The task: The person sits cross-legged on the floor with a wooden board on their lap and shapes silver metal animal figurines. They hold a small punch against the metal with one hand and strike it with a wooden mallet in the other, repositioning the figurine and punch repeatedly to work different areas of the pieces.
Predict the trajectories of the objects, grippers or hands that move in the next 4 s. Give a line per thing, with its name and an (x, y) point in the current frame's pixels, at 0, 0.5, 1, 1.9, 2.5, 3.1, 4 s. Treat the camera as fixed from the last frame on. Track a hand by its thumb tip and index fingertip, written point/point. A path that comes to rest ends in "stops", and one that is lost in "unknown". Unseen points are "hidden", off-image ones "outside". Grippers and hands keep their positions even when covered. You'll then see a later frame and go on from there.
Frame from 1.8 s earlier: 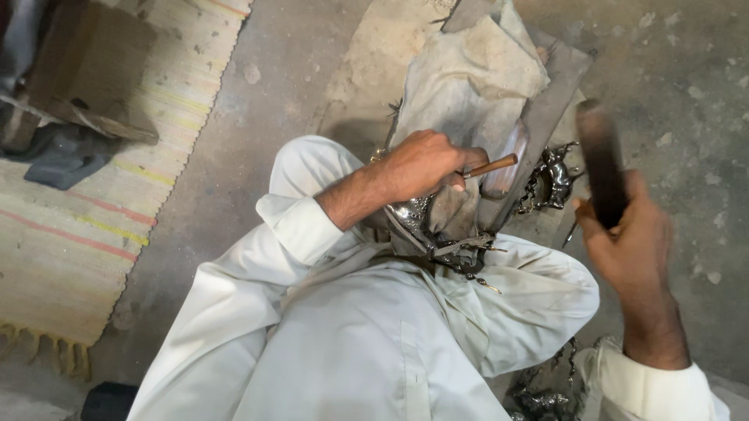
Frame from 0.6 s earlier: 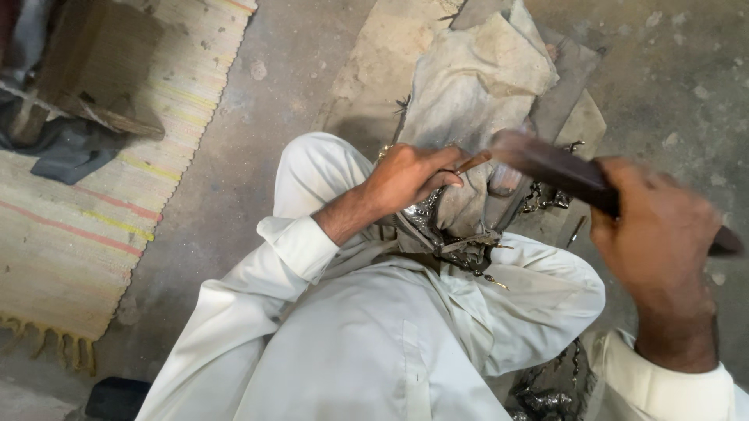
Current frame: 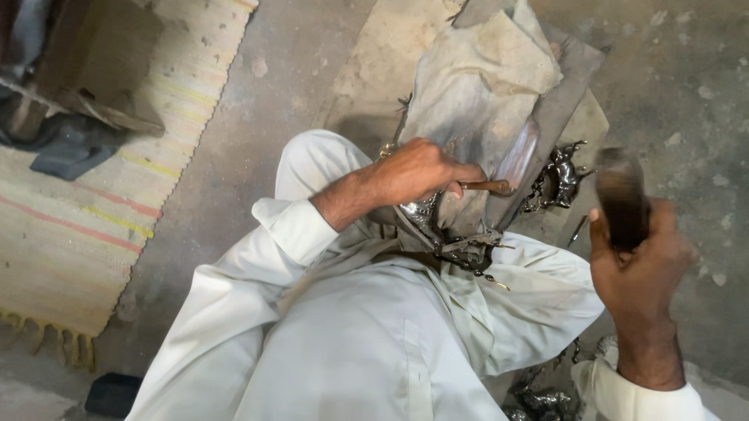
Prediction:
dark wooden mallet stick: (624, 210) (599, 185) (576, 148) (558, 136) (571, 276) (536, 282) (524, 295)
small brown-handled punch: (482, 186) (456, 162) (423, 165) (407, 168) (351, 152) (390, 155) hidden
left hand: (443, 183)/(480, 175) (448, 181)/(456, 161) (444, 178)/(434, 168) (441, 179)/(424, 171) (366, 150)/(367, 139) (412, 157)/(408, 160) (412, 146)/(407, 130)
right hand: (594, 225)/(624, 213) (600, 197)/(606, 172) (587, 160)/(564, 132) (544, 153)/(526, 115) (564, 264)/(556, 261) (505, 290)/(512, 275) (499, 296)/(510, 283)

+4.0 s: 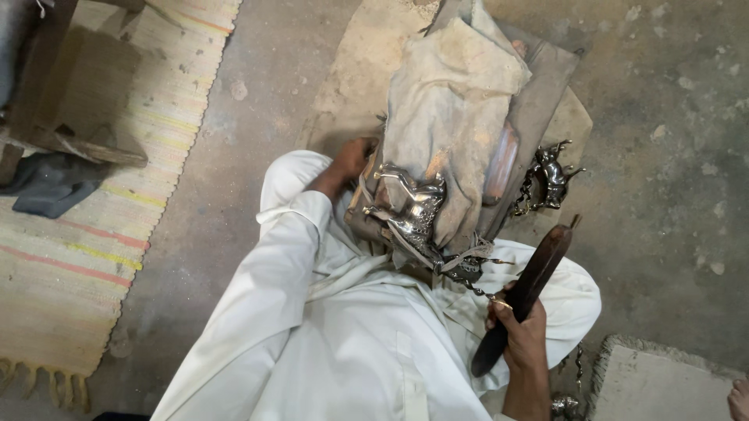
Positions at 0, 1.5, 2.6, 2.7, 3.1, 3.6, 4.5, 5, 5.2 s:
dark wooden mallet stick: (522, 299) (513, 301) (502, 274) (520, 269) (532, 262) (591, 192) (581, 197) (584, 211) (585, 218)
small brown-handled punch: hidden hidden (363, 123) (405, 133) (479, 155) (480, 165) (478, 165) (490, 178) (493, 188)
left hand: (397, 157)/(391, 141) (403, 145)/(399, 135) (374, 151)/(377, 126) (406, 169)/(411, 145) (463, 186)/(471, 157) (464, 188)/(466, 164) (466, 191)/(466, 168) (465, 196)/(478, 177) (461, 201)/(478, 185)
right hand: (496, 302)/(507, 288) (488, 301)/(502, 284) (493, 258)/(493, 244) (509, 259)/(505, 241) (514, 267)/(516, 246) (575, 218)/(592, 179) (565, 218)/(587, 191) (569, 229)/(586, 206) (550, 239)/(574, 225)

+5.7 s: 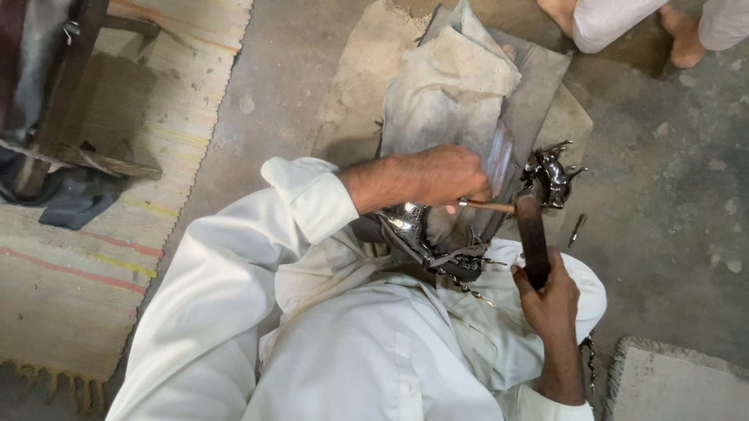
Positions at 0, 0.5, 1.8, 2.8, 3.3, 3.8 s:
dark wooden mallet stick: (535, 251) (578, 225) (577, 212) (545, 246) (529, 262) (584, 251)
small brown-handled punch: (487, 206) (481, 183) (436, 148) (491, 203) (491, 198) (476, 194)
left hand: (457, 213)/(473, 199) (459, 200)/(471, 178) (447, 173)/(437, 147) (461, 208)/(475, 194) (466, 201)/(489, 192) (455, 206)/(468, 187)
right hand: (515, 264)/(536, 258) (542, 235)/(567, 218) (569, 225)/(577, 198) (529, 261)/(551, 263) (518, 280)/(536, 269) (541, 250)/(564, 244)

